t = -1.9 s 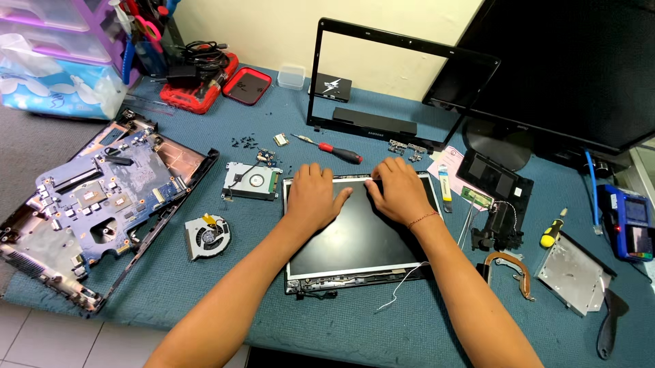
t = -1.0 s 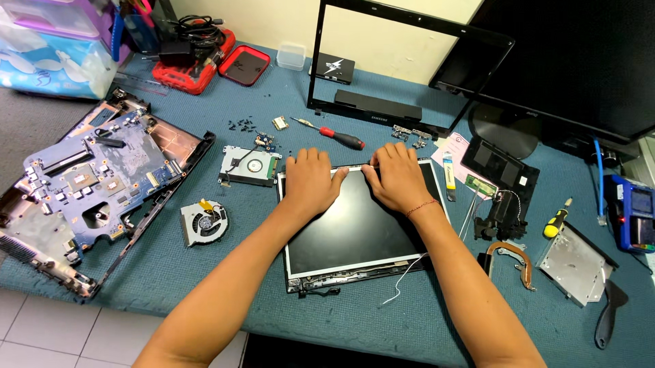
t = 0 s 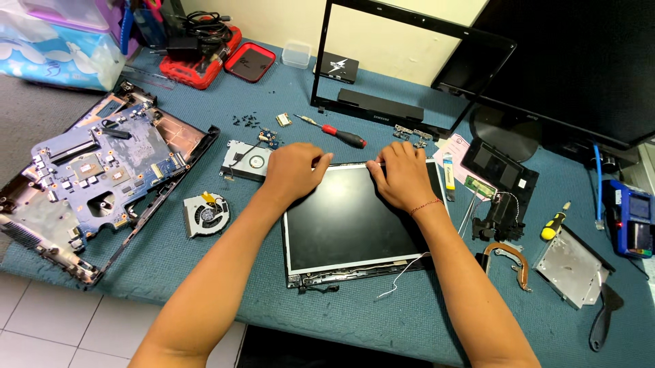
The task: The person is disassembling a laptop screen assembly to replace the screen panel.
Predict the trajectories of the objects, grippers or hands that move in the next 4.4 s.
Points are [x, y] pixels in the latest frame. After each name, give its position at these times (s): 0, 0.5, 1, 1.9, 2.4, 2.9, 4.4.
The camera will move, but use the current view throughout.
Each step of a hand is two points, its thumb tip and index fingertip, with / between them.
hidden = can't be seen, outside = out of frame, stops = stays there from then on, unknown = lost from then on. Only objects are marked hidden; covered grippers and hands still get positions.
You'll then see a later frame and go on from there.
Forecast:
LCD screen panel: [362, 217] [369, 211] [380, 203] [380, 202] [382, 201] [384, 196] [407, 193]
foil-lined laptop lid cover with cables: [363, 226] [370, 219] [380, 211] [376, 194] stops
left hand: [330, 156]/[316, 169] [325, 145]/[327, 148] [303, 146]/[311, 129] [304, 144]/[304, 133] [304, 141]/[296, 132] [312, 146]/[310, 139] [336, 160]/[339, 178]
right hand: [368, 162]/[381, 165] [380, 158]/[391, 163] [396, 149]/[404, 156] [392, 148]/[406, 157] [394, 147]/[408, 156] [397, 140]/[412, 150] [440, 129]/[461, 155]

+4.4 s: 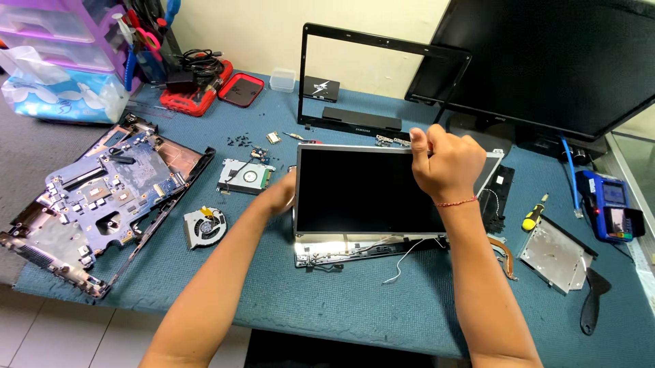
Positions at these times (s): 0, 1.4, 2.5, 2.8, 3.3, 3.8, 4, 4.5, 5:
LCD screen panel: [387, 192] [384, 288] [380, 297] stops
left hand: [321, 168]/[325, 184] [354, 232]/[360, 227] [354, 239]/[357, 229] stops
right hand: [409, 132]/[432, 155] [431, 299]/[428, 304] [407, 253]/[408, 243] [405, 242]/[409, 245] [400, 238]/[406, 231] [392, 241]/[401, 228] [391, 240]/[400, 226] [389, 241]/[402, 233] [388, 237]/[402, 238]

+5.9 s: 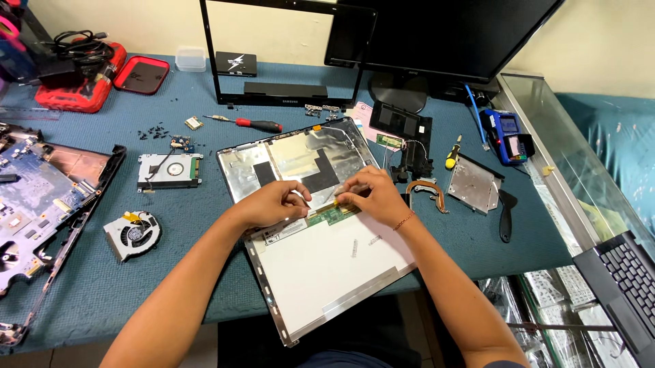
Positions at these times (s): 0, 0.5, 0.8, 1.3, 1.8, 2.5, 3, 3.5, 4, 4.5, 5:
LCD screen panel: [337, 260] [338, 261] [338, 260] [339, 260] [338, 261] [338, 260] [337, 259] [337, 263] [340, 239] [316, 218] [279, 158]
foil-lined laptop lid cover with cables: [302, 170] [302, 170] [302, 170] [302, 170] [302, 170] [302, 170] [302, 170] [302, 170] [302, 170] [302, 170] [348, 174]
left hand: [303, 214]/[309, 205] [304, 215]/[309, 204] [304, 215]/[309, 204] [304, 215]/[309, 204] [304, 215]/[309, 204] [304, 214]/[309, 204] [304, 213]/[310, 203] [307, 216]/[312, 206] [298, 203]/[309, 173] [287, 187]/[297, 193] [232, 147]/[245, 152]
right hand: [338, 198]/[348, 192] [340, 199]/[340, 178] [344, 197]/[343, 176] [349, 193]/[342, 174] [345, 189]/[349, 175] [357, 181]/[358, 166] [428, 238]/[426, 229] [414, 266]/[423, 238] [435, 217]/[441, 192] [407, 155]/[410, 141] [385, 179]/[388, 173]

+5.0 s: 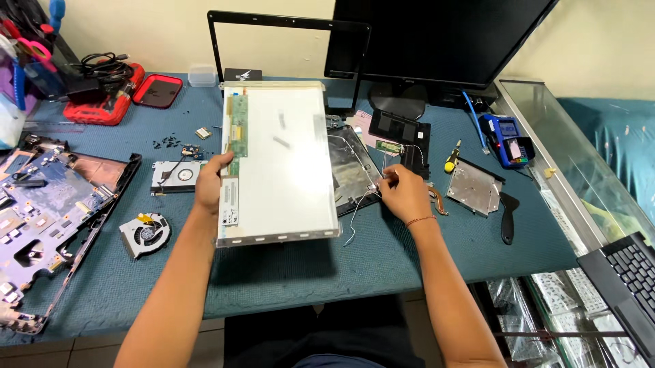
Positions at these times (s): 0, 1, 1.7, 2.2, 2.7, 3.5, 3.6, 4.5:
LCD screen panel: [277, 162] [255, 154] [253, 148] [256, 148] [260, 152] [297, 188] [296, 188] [299, 194]
foil-lined laptop lid cover with cables: [340, 174] [326, 188] [326, 184] [369, 168] [415, 140] [426, 131] [414, 134] [344, 149]
left hand: [234, 151]/[245, 156] [212, 146]/[226, 141] [211, 144]/[218, 144] [212, 146]/[220, 149] [211, 151]/[225, 142] [263, 180]/[270, 191] [265, 181]/[262, 189] [243, 154]/[261, 143]
right hand: [381, 181]/[384, 176] [379, 197]/[380, 188] [386, 196]/[381, 187] [446, 191]/[441, 182] [493, 180]/[491, 172] [497, 181]/[493, 173] [491, 181]/[490, 172] [439, 183]/[432, 169]

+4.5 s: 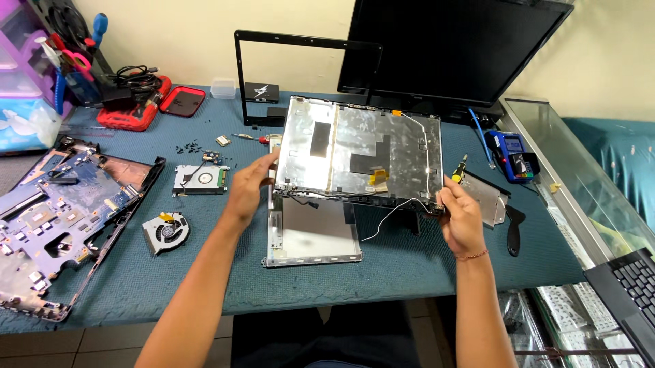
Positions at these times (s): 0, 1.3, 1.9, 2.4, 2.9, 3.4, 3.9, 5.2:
foil-lined laptop lid cover with cables: [359, 153] [352, 174] [365, 162] [455, 176] [628, 238] outside outside outside
left hand: [264, 158]/[280, 149] [278, 174]/[281, 157] [280, 182]/[282, 153] [342, 183]/[348, 162] [480, 220]/[480, 187] [565, 258]/[564, 240] [592, 267]/[596, 249] [603, 278]/[603, 259]
right hand: [447, 193]/[441, 180] [448, 193]/[450, 179] [449, 198]/[445, 179] [512, 223]/[529, 206] outside outside outside outside

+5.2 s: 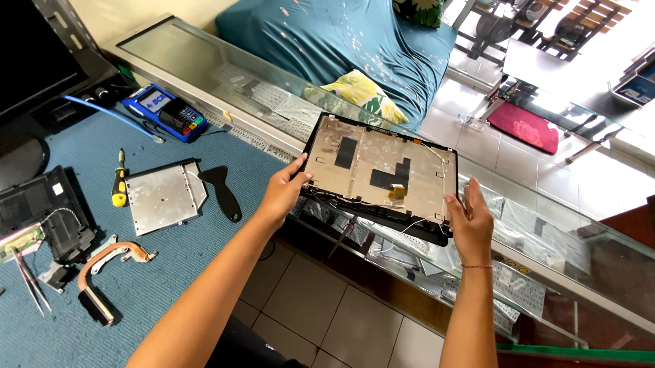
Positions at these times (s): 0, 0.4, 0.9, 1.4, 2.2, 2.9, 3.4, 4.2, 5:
foil-lined laptop lid cover with cables: [380, 171] [378, 170] [378, 170] [376, 174] [240, 241] hidden hidden hidden hidden
left hand: [307, 174]/[302, 153] [303, 175]/[297, 150] [296, 166]/[297, 151] [206, 150]/[206, 137] outside outside outside outside outside
right hand: [448, 196]/[471, 180] [449, 198]/[470, 177] [448, 198]/[470, 177] [442, 198]/[464, 180] outside outside outside outside outside

